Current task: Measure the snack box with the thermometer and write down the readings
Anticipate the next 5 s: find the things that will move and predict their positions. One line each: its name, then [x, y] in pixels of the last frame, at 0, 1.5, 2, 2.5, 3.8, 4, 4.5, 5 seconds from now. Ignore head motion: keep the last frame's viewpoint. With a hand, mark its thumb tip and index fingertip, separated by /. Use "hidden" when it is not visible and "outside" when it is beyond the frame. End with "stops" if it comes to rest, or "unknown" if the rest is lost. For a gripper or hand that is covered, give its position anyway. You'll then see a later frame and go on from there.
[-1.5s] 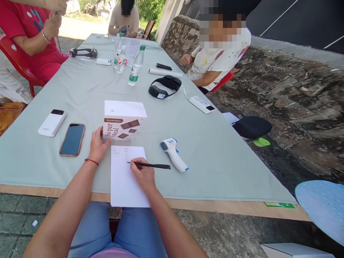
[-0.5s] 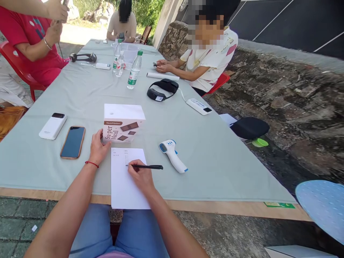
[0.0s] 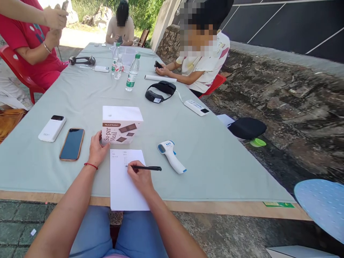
white and blue infrared thermometer: [171, 156] [171, 156] [171, 156] [165, 149] [138, 139] [136, 138] [130, 140] [130, 140]
black pen: [144, 168] [160, 158] [142, 152] stops
left hand: [108, 143]/[102, 131] [106, 141]/[101, 129] [108, 140]/[102, 127] [112, 141]/[104, 128] [107, 134]/[107, 131] stops
right hand: [129, 166]/[128, 168] [143, 158]/[141, 162] [140, 156]/[140, 154] [161, 154]/[165, 153] [126, 148]/[125, 147] [125, 146]/[125, 148] [121, 149]/[122, 152] [121, 147]/[121, 150]

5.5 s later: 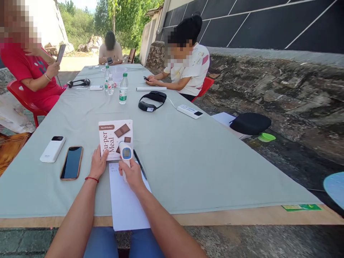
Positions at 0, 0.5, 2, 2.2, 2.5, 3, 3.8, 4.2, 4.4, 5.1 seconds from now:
white and blue infrared thermometer: [126, 155] [126, 154] [122, 155] [121, 159] [122, 171] [140, 177] [171, 161] stops
black pen: [140, 164] [140, 164] [140, 164] [140, 164] [140, 164] [140, 164] [140, 164] [139, 163] [140, 162] [148, 181]
left hand: [107, 149]/[107, 147] [106, 149]/[107, 146] [103, 148]/[103, 144] [103, 148]/[101, 143] unknown
right hand: [119, 161]/[119, 162] [119, 161]/[120, 163] [116, 163]/[119, 165] [114, 168]/[116, 171] [114, 183]/[114, 186] [128, 192]/[127, 180] [147, 163]/[150, 165] [142, 171]/[144, 175] [145, 169]/[146, 174] [134, 172]/[133, 170]

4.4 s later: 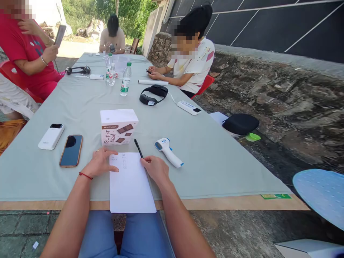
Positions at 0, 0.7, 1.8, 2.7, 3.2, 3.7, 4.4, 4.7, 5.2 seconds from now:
black pen: [140, 152] [149, 168] [146, 168] [144, 168] [143, 168] [143, 168] [144, 168] [144, 168] [147, 168]
left hand: [117, 168]/[116, 156] [122, 178]/[118, 155] [121, 171]/[117, 153] stops
right hand: [143, 159]/[143, 164] [133, 161]/[132, 159] [131, 168]/[130, 169] [130, 168]/[129, 170] [129, 169]/[129, 170] [129, 169]/[130, 170] [130, 169]/[130, 170] stops

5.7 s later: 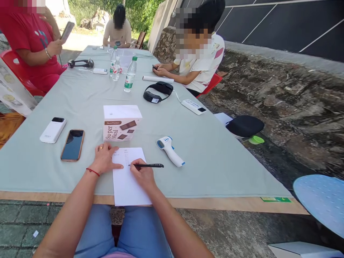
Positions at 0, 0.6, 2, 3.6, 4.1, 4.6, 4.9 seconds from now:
white and blue infrared thermometer: [170, 150] [170, 150] [170, 150] [127, 143] [136, 134] [128, 129] [128, 127]
black pen: [147, 166] [147, 165] [147, 152] stops
left hand: [121, 167]/[118, 150] [121, 168]/[118, 150] [108, 138]/[96, 130] [106, 132]/[105, 128] [106, 129]/[104, 127] [110, 133]/[107, 129] [110, 133]/[107, 129]
right hand: [132, 165]/[132, 167] [132, 165]/[132, 167] [155, 154]/[158, 150] [120, 151]/[120, 153] [124, 139]/[125, 145] [119, 133]/[121, 141] [119, 132]/[121, 140]

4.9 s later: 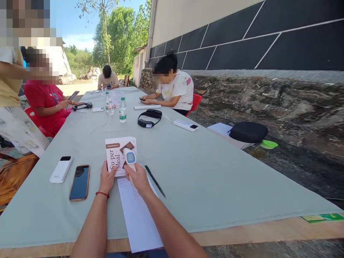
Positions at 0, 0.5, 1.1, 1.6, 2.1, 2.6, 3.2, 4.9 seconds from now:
white and blue infrared thermometer: [130, 160] [130, 160] [129, 160] [129, 160] [130, 159] [130, 159] [130, 159] [136, 190]
right hand: [124, 164]/[127, 172] [124, 166]/[128, 171] [124, 165]/[125, 170] [123, 165]/[126, 170] [123, 165]/[126, 169] [123, 165]/[126, 169] [123, 164]/[125, 168] [125, 202]/[126, 204]

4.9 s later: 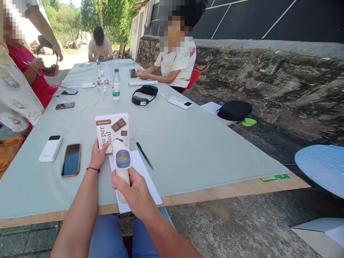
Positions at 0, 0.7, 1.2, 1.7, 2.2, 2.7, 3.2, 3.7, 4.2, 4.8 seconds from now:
white and brown snack box: [112, 133] [112, 133] [115, 134] [118, 135] [120, 135] [122, 134] stops
white and blue infrared thermometer: [122, 163] [148, 151] [165, 150] [170, 156] stops
black pen: [145, 156] [145, 156] [145, 156] [143, 155] [142, 154] [151, 167] [139, 172] stops
right hand: [111, 175]/[113, 177] [144, 159]/[144, 153] [165, 156]/[169, 151] [152, 161]/[152, 159] [149, 161]/[150, 163] [143, 164]/[146, 165] [133, 172]/[133, 172] stops

